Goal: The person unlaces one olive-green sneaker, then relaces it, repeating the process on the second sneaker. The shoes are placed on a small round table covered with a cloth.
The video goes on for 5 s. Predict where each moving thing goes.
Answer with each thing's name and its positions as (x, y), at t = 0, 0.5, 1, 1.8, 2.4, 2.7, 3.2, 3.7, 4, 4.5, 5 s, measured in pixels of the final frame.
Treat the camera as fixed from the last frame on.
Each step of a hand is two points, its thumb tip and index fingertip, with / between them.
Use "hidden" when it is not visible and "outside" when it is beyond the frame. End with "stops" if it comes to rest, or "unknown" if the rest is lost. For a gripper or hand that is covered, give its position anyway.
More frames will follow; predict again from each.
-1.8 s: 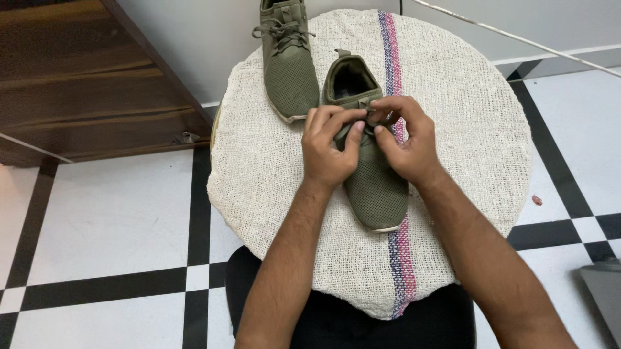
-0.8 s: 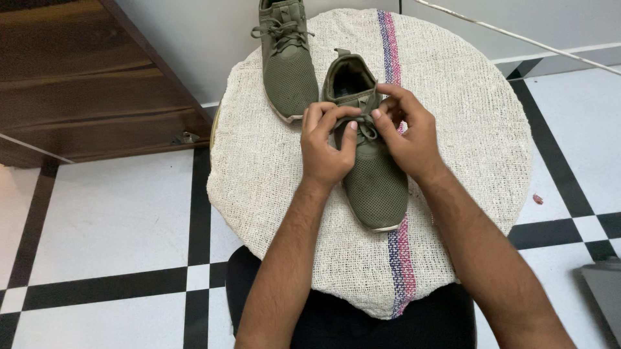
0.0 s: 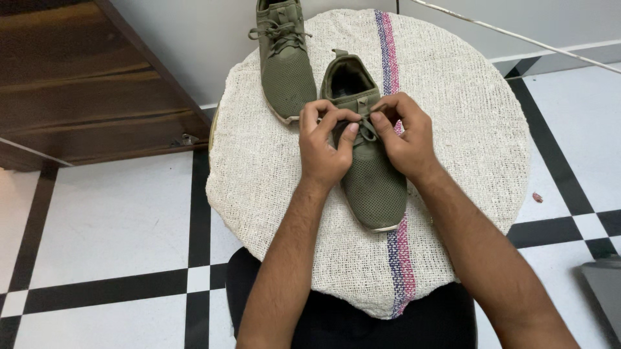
olive-green sneaker: (366, 142) (366, 141) (364, 142) (363, 141) (378, 123) (395, 107) (384, 109) stops
left hand: (356, 126)/(354, 118) (356, 122)/(356, 118) (345, 120)/(343, 110) (341, 114)/(325, 98) (359, 123)/(350, 105) (366, 130)/(357, 109) (372, 143)/(357, 109) (373, 143)/(363, 107) (373, 141)/(363, 106) (373, 144)/(369, 101) (373, 143)/(364, 99)
right hand: (374, 115)/(376, 110) (379, 108)/(380, 105) (380, 106)/(382, 101) (364, 126)/(381, 80) (389, 94)/(418, 80) (418, 76)/(444, 75) (394, 95)/(405, 93) (388, 103)/(395, 99) (399, 94)/(405, 83) (398, 100)/(404, 96) (386, 108)/(395, 94)

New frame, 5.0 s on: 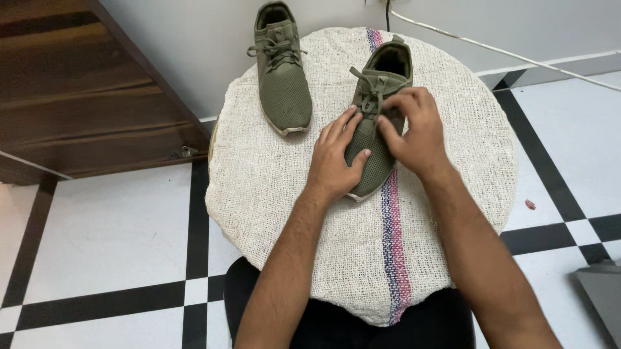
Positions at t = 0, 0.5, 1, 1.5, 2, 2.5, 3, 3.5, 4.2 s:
olive-green sneaker: (376, 121) (372, 123) (375, 123) (376, 122) (375, 122) (375, 122) (377, 120) (380, 113) (385, 88)
left hand: (368, 154)/(359, 112) (370, 157)/(350, 104) (370, 158)/(357, 112) (370, 158)/(362, 113) (369, 157)/(364, 114) (370, 157)/(365, 115) (369, 155)/(363, 117) (315, 135)/(301, 120) (317, 132)/(300, 123)
right hand: (381, 121)/(389, 107) (370, 124)/(374, 115) (372, 120)/(376, 114) (383, 108)/(389, 95) (384, 110)/(386, 95) (384, 110)/(388, 101) (391, 103)/(394, 93) (327, 181)/(354, 139) (354, 150)/(367, 109)

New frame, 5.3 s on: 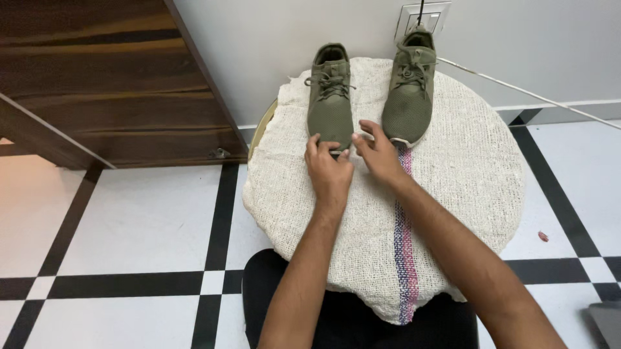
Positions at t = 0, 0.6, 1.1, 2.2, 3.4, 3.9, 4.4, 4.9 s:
olive-green sneaker: (331, 99) (353, 116) (329, 112) (345, 150) (345, 148) (345, 153) stops
left hand: (348, 152)/(337, 147) (335, 160)/(329, 149) (326, 169)/(306, 148) (342, 150)/(339, 142) (341, 151)/(336, 139) (344, 150)/(339, 150) (345, 154)/(346, 145) (348, 155)/(344, 148)
right hand: (355, 136)/(362, 122) (370, 139)/(379, 122) (342, 136)/(352, 118) (348, 145)/(349, 134) (354, 147)/(356, 137) (352, 148)/(353, 142) (361, 153)/(364, 151) (356, 149)/(354, 139)

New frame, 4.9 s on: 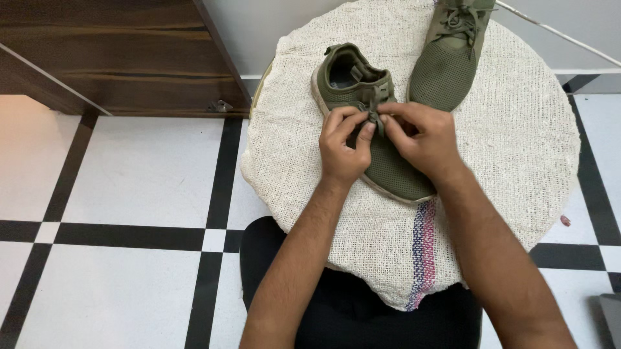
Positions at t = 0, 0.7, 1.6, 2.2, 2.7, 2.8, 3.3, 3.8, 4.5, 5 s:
left hand: (371, 123)/(368, 114) (375, 123)/(372, 112) (369, 121)/(366, 123) (368, 124)/(367, 124) (368, 124)/(368, 123) (367, 123)/(367, 123) (355, 110)/(352, 96) (369, 77)/(368, 94) (369, 85)/(357, 102) (365, 88)/(353, 102)
right hand: (383, 117)/(382, 104) (380, 118)/(387, 111) (384, 119)/(385, 109) (391, 117)/(390, 107) (389, 117)/(386, 108) (386, 122)/(385, 114) (408, 94)/(407, 91) (437, 77)/(431, 77) (411, 85)/(405, 86) (410, 86)/(405, 87)

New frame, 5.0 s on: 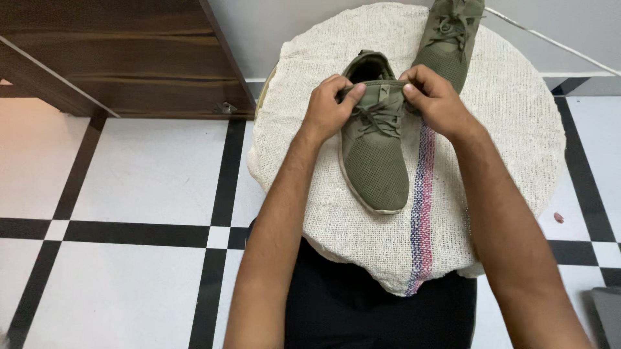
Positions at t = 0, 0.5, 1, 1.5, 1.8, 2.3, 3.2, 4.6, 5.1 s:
left hand: (362, 88)/(352, 101) (351, 107)/(355, 99) (368, 104)/(362, 105) (364, 121)/(362, 110) (364, 118)/(363, 103) (364, 119)/(361, 111) (367, 123)/(362, 119) (367, 121)/(364, 109) (373, 121)/(368, 115)
right hand: (404, 87)/(400, 88) (408, 92)/(405, 83) (388, 110)/(397, 108) (399, 98)/(410, 99) (381, 120)/(390, 118) (378, 119)/(385, 112) (380, 118)/(385, 111) (400, 105)/(399, 101) (383, 118)/(382, 108)

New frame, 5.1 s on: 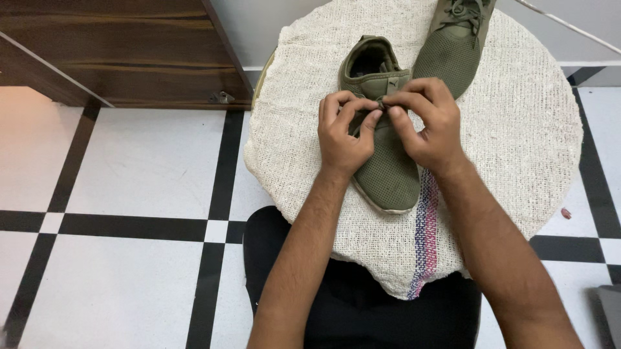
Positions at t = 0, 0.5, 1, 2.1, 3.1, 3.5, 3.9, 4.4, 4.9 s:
right hand: (389, 109)/(389, 98) (394, 103)/(399, 100) (384, 113)/(395, 105) (388, 112)/(391, 104) (395, 109)/(391, 100) (393, 115)/(390, 104) (397, 108)/(401, 108) (452, 89)/(454, 93) (458, 87)/(461, 84)

